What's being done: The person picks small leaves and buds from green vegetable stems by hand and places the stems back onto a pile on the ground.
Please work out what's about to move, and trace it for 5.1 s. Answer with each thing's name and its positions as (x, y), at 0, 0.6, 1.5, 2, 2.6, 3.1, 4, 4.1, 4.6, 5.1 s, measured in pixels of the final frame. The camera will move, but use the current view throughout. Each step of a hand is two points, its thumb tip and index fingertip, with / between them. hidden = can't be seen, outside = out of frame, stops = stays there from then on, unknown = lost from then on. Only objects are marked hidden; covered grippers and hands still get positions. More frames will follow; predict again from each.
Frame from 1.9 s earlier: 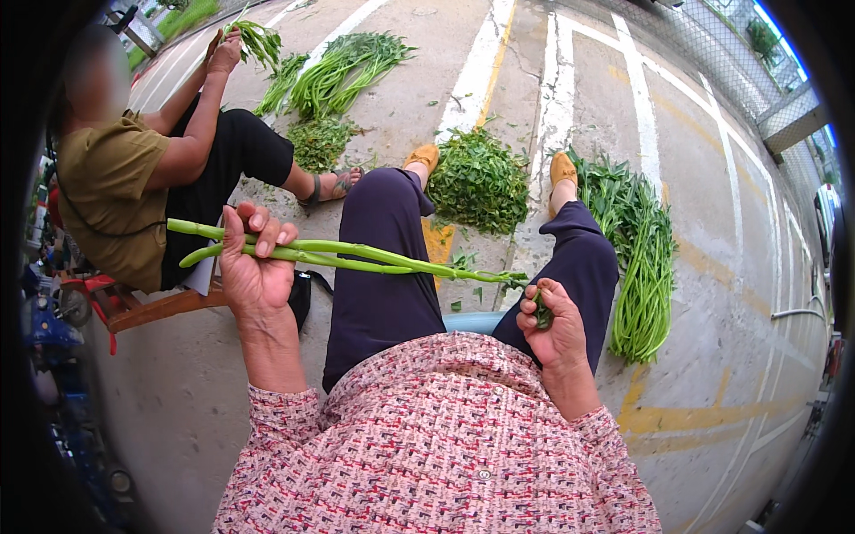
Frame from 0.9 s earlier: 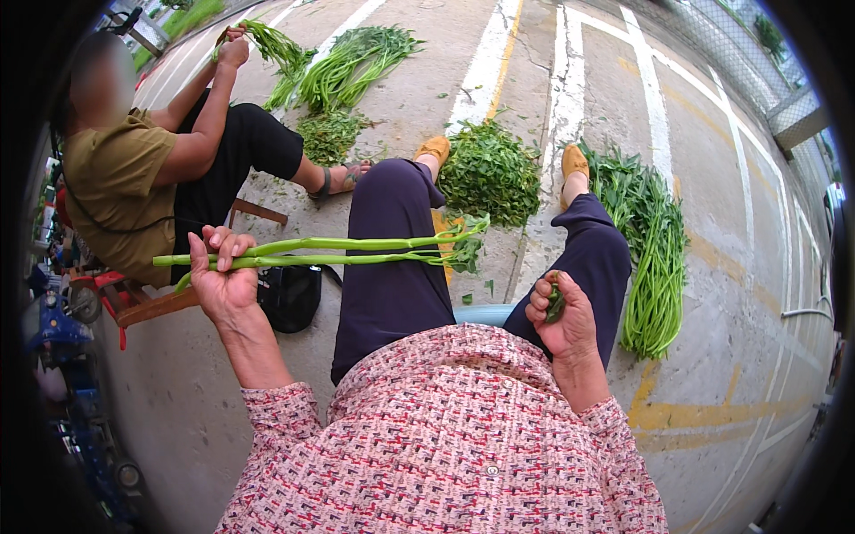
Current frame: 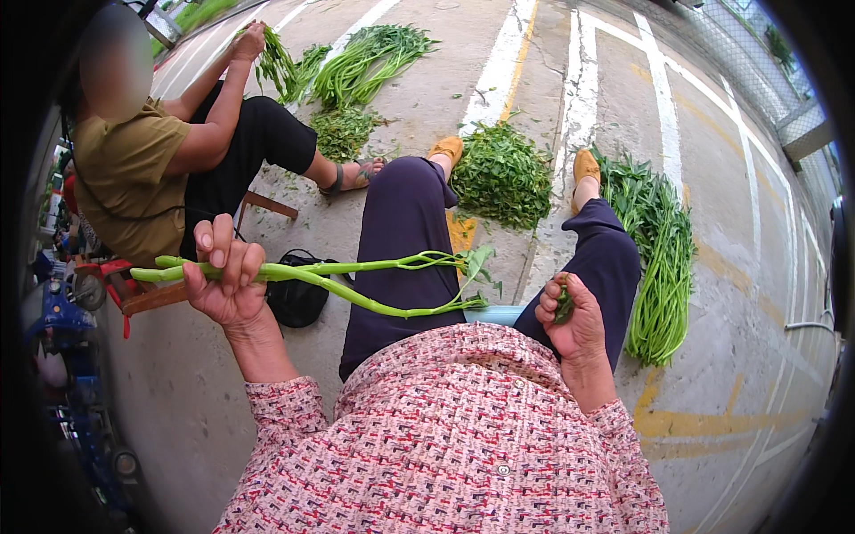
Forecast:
pair of thick green stems: (307, 274) (309, 269) (309, 263) (384, 267) (397, 271) (424, 253) (469, 277) (472, 277) (462, 267) (465, 274)
left hand: (182, 272)/(202, 246) (191, 259)/(207, 242) (204, 249)/(222, 236) (370, 226)/(380, 223) (407, 233)/(411, 227) (447, 237)/(459, 210) (478, 232)/(507, 235) (479, 231)/(506, 237) (465, 220)/(495, 234) (462, 222)/(500, 243)
right hand: (572, 276)/(562, 278) (570, 274)/(563, 283) (539, 240)/(528, 245) (492, 245)/(482, 246) (493, 231)/(482, 232) (425, 224)/(408, 199) (504, 212)/(493, 205) (507, 210)/(493, 209) (534, 204)/(528, 219) (488, 222)/(487, 203)

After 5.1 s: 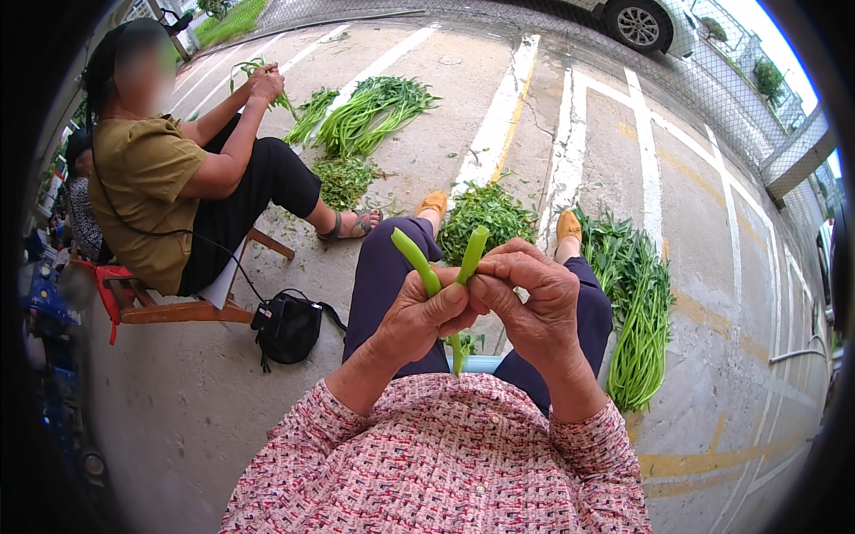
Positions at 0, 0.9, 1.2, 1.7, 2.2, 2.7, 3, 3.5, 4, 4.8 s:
pair of thick green stems: (454, 324) (457, 310) (478, 322) (489, 332) (478, 331) (492, 338) (496, 343) stops
left hand: (454, 283)/(484, 300) (481, 319)/(484, 317) (495, 338)/(492, 329) (499, 352)/(496, 336) (508, 348)/(494, 335) (522, 344)/(512, 330) (532, 353)/(528, 327) (528, 352)/(534, 331) (528, 356)/(527, 337) (525, 364)/(522, 347)
right hand: (475, 284)/(475, 269) (532, 274)/(522, 290) (553, 299)/(550, 295) (558, 330)/(557, 323) (587, 295)/(591, 295) (558, 331)/(565, 334) (567, 330)/(568, 332) (572, 327)/(571, 335) (566, 339)/(565, 349) (541, 345)/(538, 356)

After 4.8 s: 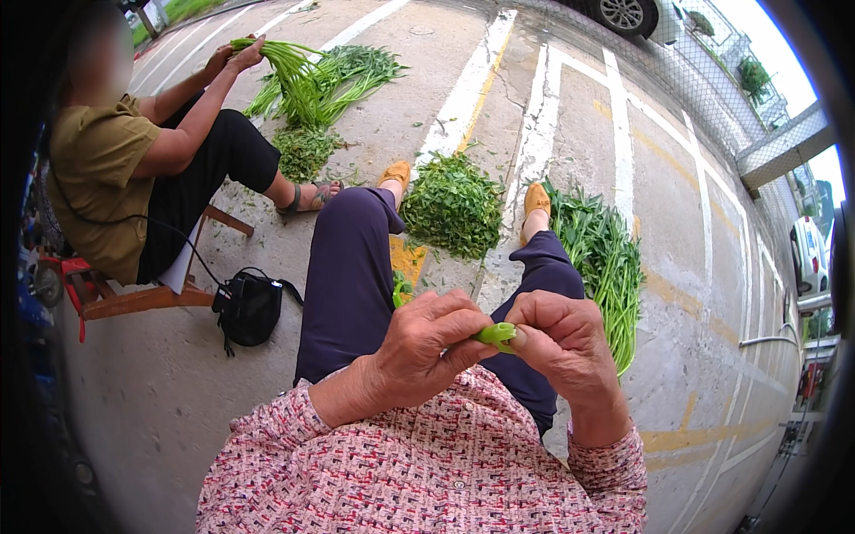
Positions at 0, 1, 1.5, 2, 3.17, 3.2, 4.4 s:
pair of thick green stems: (468, 331) (467, 334) (469, 336) (474, 330) (449, 302) (448, 303) (469, 321)
left hand: (496, 349)/(492, 331) (498, 339)/(489, 331) (497, 339)/(489, 329) (494, 331)/(477, 328) (468, 305)/(469, 297) (468, 304)/(468, 296) (465, 332)/(485, 291)
right hand: (513, 329)/(510, 340) (537, 306)/(524, 288) (543, 321)/(552, 317) (528, 299)/(536, 300) (506, 305)/(500, 262) (496, 318)/(492, 270) (456, 343)/(451, 321)

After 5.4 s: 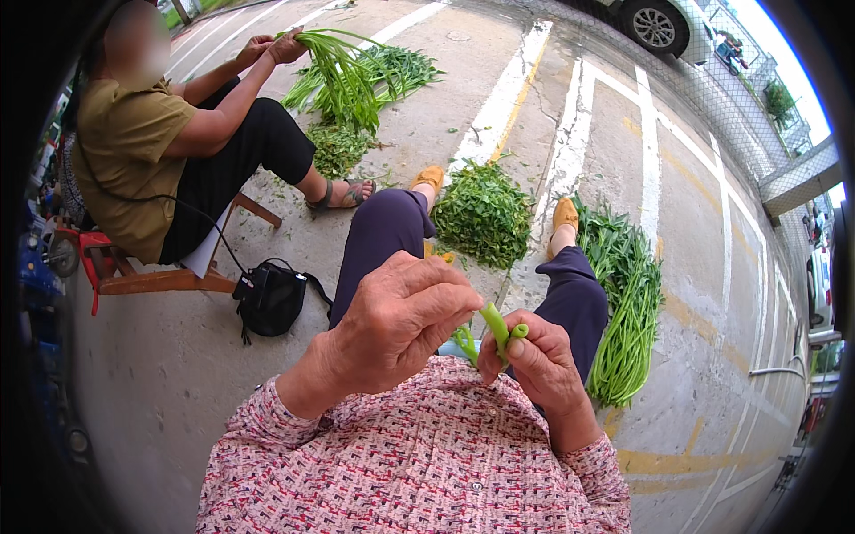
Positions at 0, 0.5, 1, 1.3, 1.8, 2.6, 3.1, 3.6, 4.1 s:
pair of thick green stems: (494, 340) (489, 340) (492, 340) (506, 337) (505, 343) (513, 345) (512, 310) (507, 326) (508, 338)
left hand: (468, 317)/(473, 300) (458, 316)/(462, 308) (411, 225)/(407, 212) (440, 224)/(439, 221) (500, 316)/(511, 302) (499, 304)/(513, 273) (517, 319)/(522, 305) (505, 338)/(509, 335) (510, 346)/(525, 314)
right hand: (514, 342)/(490, 340) (503, 341)/(483, 347) (505, 348)/(489, 348) (523, 337)/(505, 340) (511, 333)/(489, 332) (540, 314)/(513, 312) (569, 277)/(550, 264) (553, 334)/(553, 324) (525, 371)/(541, 367)

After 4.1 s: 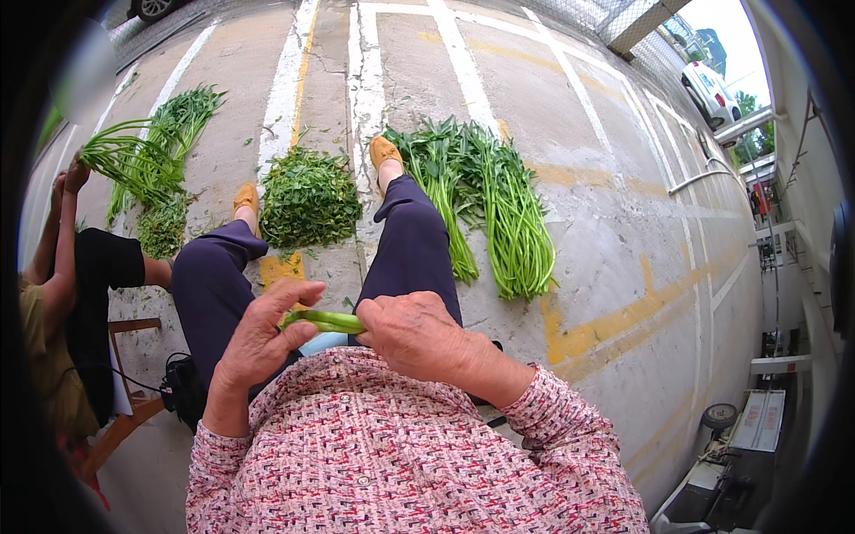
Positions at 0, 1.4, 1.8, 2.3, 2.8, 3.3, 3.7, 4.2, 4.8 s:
pair of thick green stems: (321, 320) (561, 115) (542, 104) (557, 119) (527, 222) (518, 235) (522, 244) stops
left hand: (318, 329)/(322, 289) (229, 320)/(221, 302) (226, 322)/(221, 304) (219, 328)/(218, 312) (215, 328)/(215, 310) (210, 317)/(211, 302) stops
right hand: (364, 339)/(378, 325) (621, 147)/(625, 164) (605, 124)/(605, 139) (580, 166)/(578, 176) (527, 265)/(531, 270) (512, 283)/(514, 284) (518, 288)/(519, 289) (521, 296)/(527, 299) (521, 300)/(524, 304)

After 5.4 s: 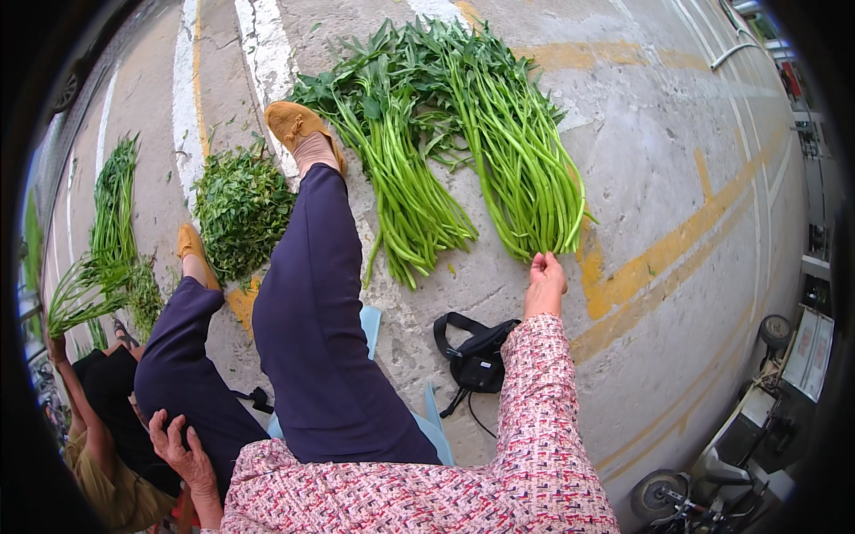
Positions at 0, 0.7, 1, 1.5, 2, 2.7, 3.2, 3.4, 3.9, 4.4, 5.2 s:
small bunch of leafy green stems: hidden hidden hidden hidden hidden hidden hidden (418, 176) (424, 170) (399, 191) (207, 403)
left hand: (186, 434)/(179, 422) (186, 434)/(179, 422) (188, 434)/(179, 422) (188, 434)/(180, 422) (187, 434)/(180, 421) (190, 434)/(182, 423) (188, 435)/(181, 427) (188, 433)/(181, 426) (191, 433)/(184, 426) (192, 431)/(185, 425) (171, 469)/(167, 469)
right hand: (549, 251)/(550, 256) (548, 252)/(549, 254) (542, 257)/(546, 254) (517, 194)/(522, 176) (515, 183)/(520, 178) (441, 214)/(446, 201) (427, 214)/(430, 209) (426, 213)/(431, 213) (438, 196)/(434, 196) (420, 212)/(411, 208) (276, 474)/(261, 437)

